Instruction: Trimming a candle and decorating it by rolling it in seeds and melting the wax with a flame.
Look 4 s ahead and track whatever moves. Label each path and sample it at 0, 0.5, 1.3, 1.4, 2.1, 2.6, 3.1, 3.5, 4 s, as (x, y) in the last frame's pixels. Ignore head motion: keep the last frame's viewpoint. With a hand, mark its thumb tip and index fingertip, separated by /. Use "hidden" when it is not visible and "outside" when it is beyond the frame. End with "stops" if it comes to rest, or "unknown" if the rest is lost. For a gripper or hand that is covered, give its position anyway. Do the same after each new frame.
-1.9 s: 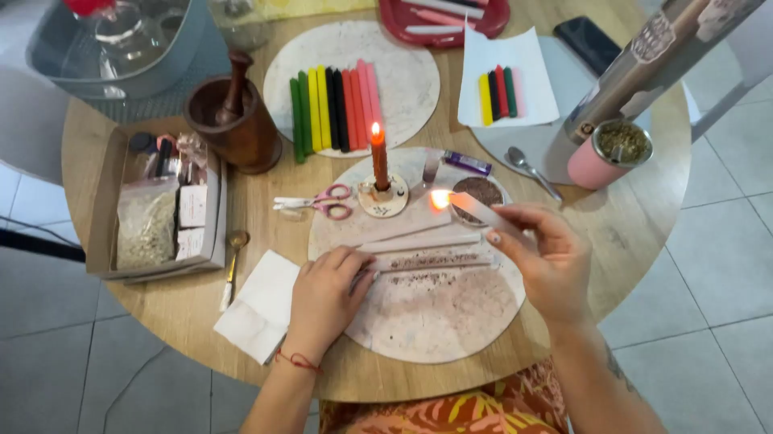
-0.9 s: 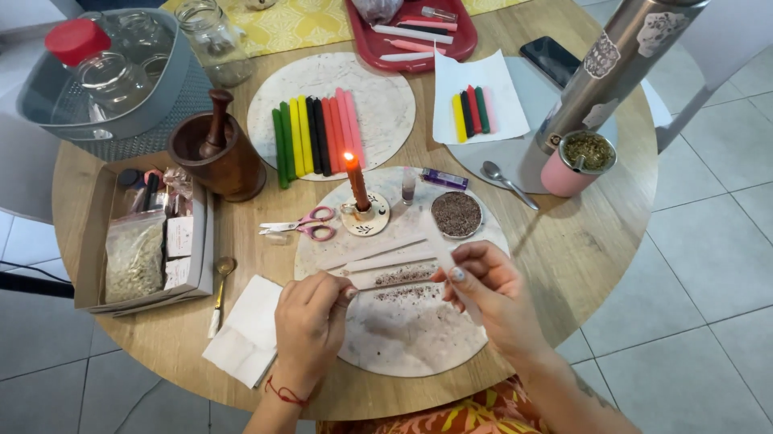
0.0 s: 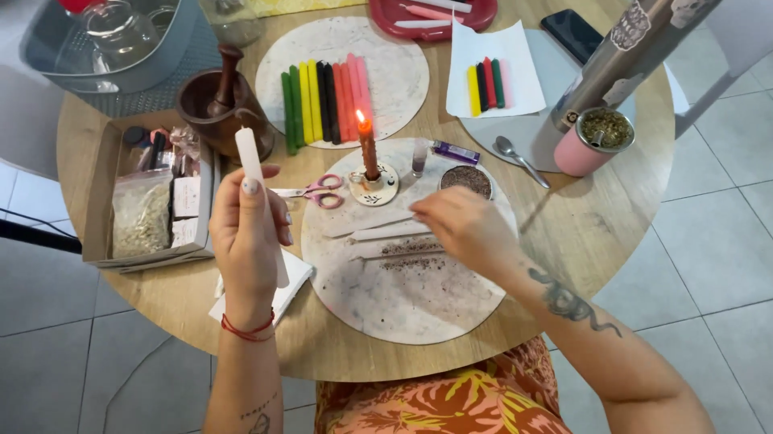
plain white candle: (262, 199) (268, 204) (261, 210) (259, 210) (264, 224) (281, 213) (294, 213) (295, 214) (289, 208)
pink-handled scissors: (309, 193) (309, 193) (294, 193) (299, 200) (288, 209) (335, 216) (332, 215) (337, 213) (334, 208)
left hand: (246, 183)/(272, 169) (255, 185)/(283, 185) (245, 191)/(277, 190) (244, 192)/(276, 191) (234, 196)/(275, 202) (277, 193)/(285, 174) (291, 204)/(304, 182) (292, 204)/(303, 181) (285, 201)/(296, 181)
right hand: (420, 211)/(412, 211) (313, 202)/(307, 203) (322, 201)/(315, 192) (317, 209)/(318, 198) (302, 234)/(301, 204) (351, 238)/(341, 204) (355, 233)/(340, 202) (358, 224)/(344, 198) (340, 223)/(331, 200)

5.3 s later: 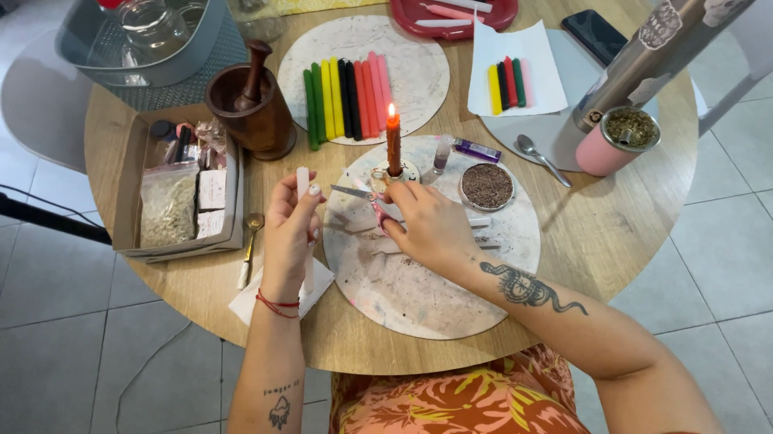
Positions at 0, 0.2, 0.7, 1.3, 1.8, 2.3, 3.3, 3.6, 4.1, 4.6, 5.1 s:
plain white candle: (304, 217) (299, 221) (315, 212) (327, 212) (337, 228) (435, 236) (561, 229) (535, 221) (543, 251) stops
pink-handled scissors: (371, 198) (375, 196) (372, 203) (476, 219) (550, 219) stops
seed-coated white candle: (481, 241) (481, 241) (481, 241) (481, 241) (481, 241) (481, 241) (440, 245) stops
left hand: (313, 189)/(311, 175) (324, 196)/(313, 181) (348, 208)/(335, 182) (325, 187)/(335, 181) (311, 192)/(328, 189) (398, 222)/(398, 204) (376, 249)/(376, 244) (381, 253)/(381, 241) (385, 255)/(385, 243) stops
right hand: (389, 225)/(388, 202) (388, 220)/(393, 204) (384, 222)/(392, 209) (488, 248)/(490, 232) (567, 242)/(558, 238) (561, 228)/(558, 225) (578, 254)/(583, 241) (529, 255)/(533, 237) (501, 244)/(502, 233) (501, 246)/(502, 233) (494, 188)/(492, 176)

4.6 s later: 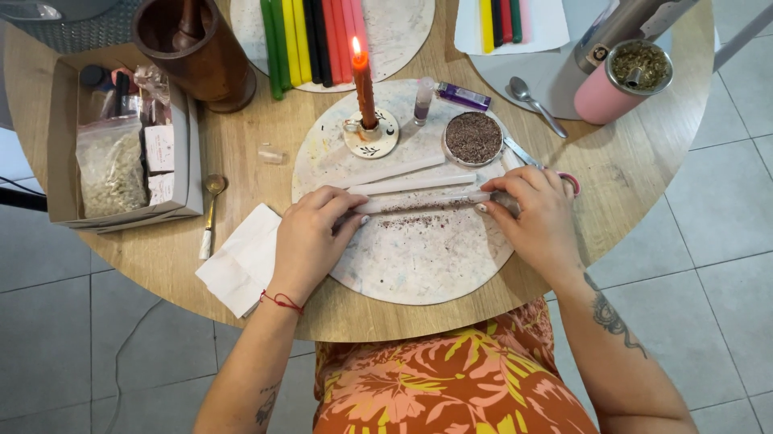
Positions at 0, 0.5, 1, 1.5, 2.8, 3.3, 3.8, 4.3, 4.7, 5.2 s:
seed-coated white candle: (423, 203) (423, 205) (424, 205) (405, 206) (400, 207) (399, 205) (399, 204) (406, 204) stops
right hand: (485, 205)/(487, 191) (480, 140)/(479, 126) (477, 133)/(479, 129) (412, 190)/(413, 186) (393, 201)/(394, 195) (388, 200)/(390, 195) (388, 201)/(390, 195) (404, 197)/(408, 192) (405, 198)/(409, 192) (410, 194)/(414, 191)

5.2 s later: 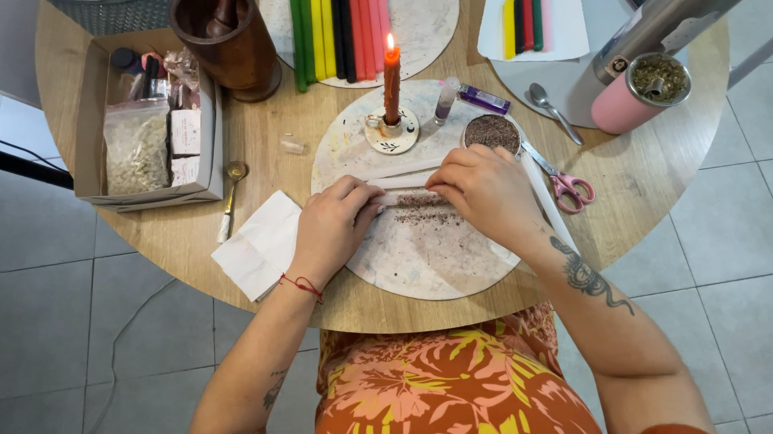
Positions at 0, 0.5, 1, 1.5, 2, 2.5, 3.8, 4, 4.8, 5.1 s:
right hand: (431, 188)/(434, 185) (438, 187)/(442, 183) (443, 187)/(446, 184) (447, 189)/(449, 186) (460, 199)/(461, 188) (500, 141)/(499, 132) (456, 186)/(456, 183) (462, 186)/(463, 184) (474, 187)/(475, 183) (478, 189)/(478, 185)

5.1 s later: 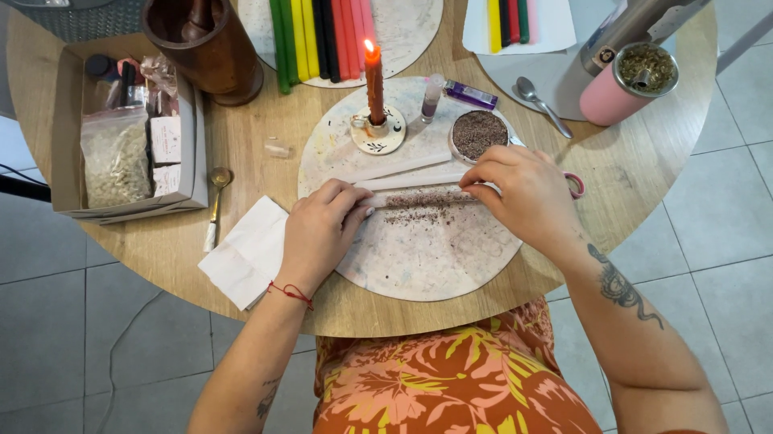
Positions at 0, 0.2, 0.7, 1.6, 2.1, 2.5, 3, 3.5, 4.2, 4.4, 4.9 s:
right hand: (466, 188)/(466, 184) (468, 184)/(469, 181) (499, 135)/(499, 127) (474, 179)/(474, 177) (484, 182)/(484, 180) (465, 188)/(463, 185) (450, 186)/(451, 185) (455, 182)/(459, 180) (486, 181)/(487, 178) (486, 184)/(487, 180) (507, 137)/(508, 133)

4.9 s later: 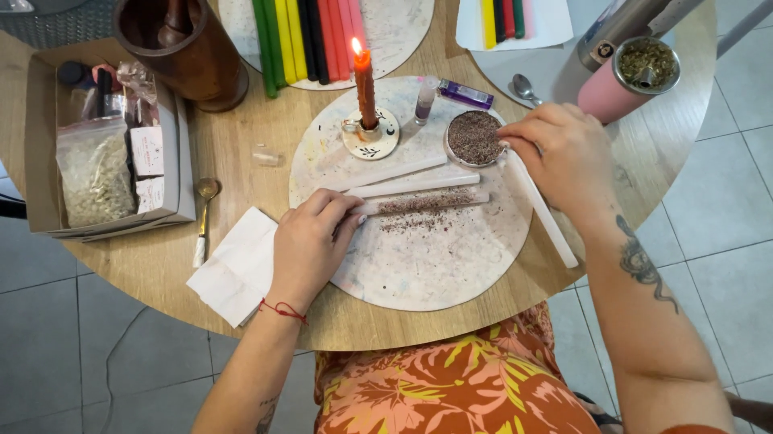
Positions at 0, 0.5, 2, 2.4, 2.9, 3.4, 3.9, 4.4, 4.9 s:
seed-coated white candle: (423, 204) (422, 203) (423, 203) (422, 204) (394, 208) (373, 210) (370, 210) (371, 210) (411, 206)
right hand: (504, 140)/(506, 135) (486, 135)/(489, 131) (483, 184)/(484, 182) (486, 184)/(487, 181) (389, 192)/(392, 189) (374, 200)/(381, 197) (375, 203)/(381, 198) (373, 202)/(379, 198) (412, 174)/(415, 167)

